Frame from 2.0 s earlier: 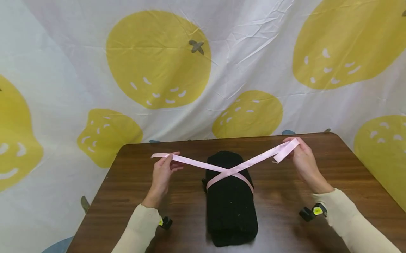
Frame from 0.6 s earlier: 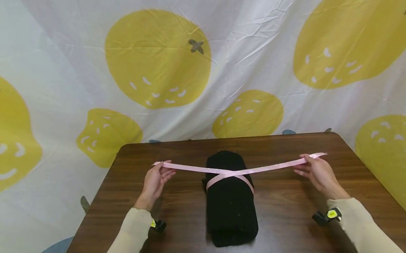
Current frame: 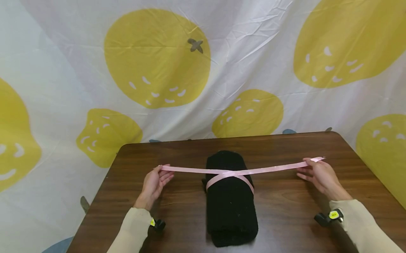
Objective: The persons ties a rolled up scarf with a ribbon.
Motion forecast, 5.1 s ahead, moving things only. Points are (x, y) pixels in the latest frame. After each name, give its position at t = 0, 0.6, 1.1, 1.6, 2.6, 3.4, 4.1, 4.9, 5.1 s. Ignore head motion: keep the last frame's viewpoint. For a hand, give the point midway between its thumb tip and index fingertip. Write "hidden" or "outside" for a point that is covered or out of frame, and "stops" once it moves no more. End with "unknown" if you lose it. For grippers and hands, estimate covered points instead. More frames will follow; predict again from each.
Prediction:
left hand: (170, 163) (169, 166) (168, 167) (166, 168) (166, 167) (187, 161) (210, 163) (220, 168) (220, 169)
right hand: (299, 157) (302, 161) (303, 161) (304, 160) (303, 157) (278, 155) (248, 167) (237, 171) (238, 171)

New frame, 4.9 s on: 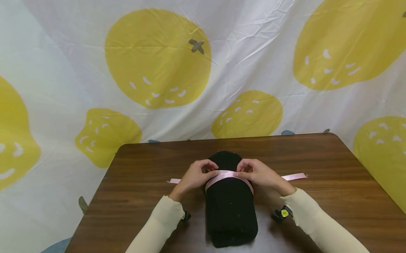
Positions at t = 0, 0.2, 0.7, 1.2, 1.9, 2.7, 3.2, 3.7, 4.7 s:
left hand: (220, 168) (220, 169) (219, 170) (217, 172) (213, 174) (208, 177) (207, 180) stops
right hand: (237, 172) (238, 172) (236, 171) (239, 172) (243, 174) (248, 177) (250, 179) (251, 181) (248, 183)

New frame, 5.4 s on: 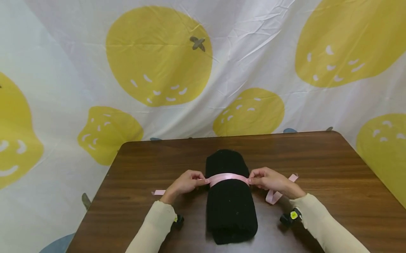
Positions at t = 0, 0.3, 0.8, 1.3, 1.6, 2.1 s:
left hand: (209, 180) (210, 178) (206, 173) (206, 169) (206, 166) (206, 163)
right hand: (248, 180) (249, 178) (250, 172) (250, 170) (249, 167) (246, 163)

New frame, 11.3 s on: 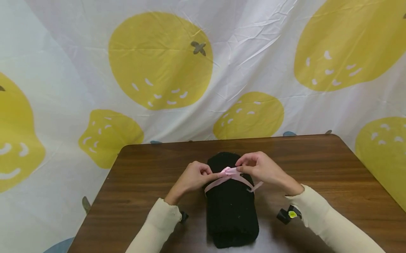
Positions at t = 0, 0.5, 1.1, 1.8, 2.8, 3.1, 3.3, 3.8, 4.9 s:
left hand: (218, 176) (216, 172) (214, 166) (211, 166) (205, 167) (204, 168) (204, 169) (201, 170) (195, 173)
right hand: (237, 166) (238, 167) (240, 166) (243, 164) (246, 165) (247, 165) (248, 165) (251, 167) (256, 171)

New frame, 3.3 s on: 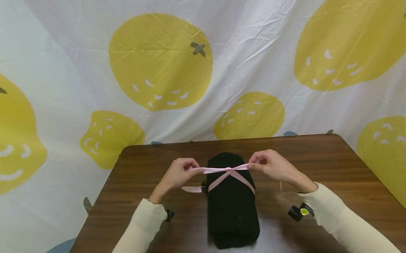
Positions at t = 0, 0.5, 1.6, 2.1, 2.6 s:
left hand: (204, 169) (202, 170) (196, 174) (193, 175) (190, 178)
right hand: (248, 166) (251, 167) (257, 171) (259, 173) (259, 177)

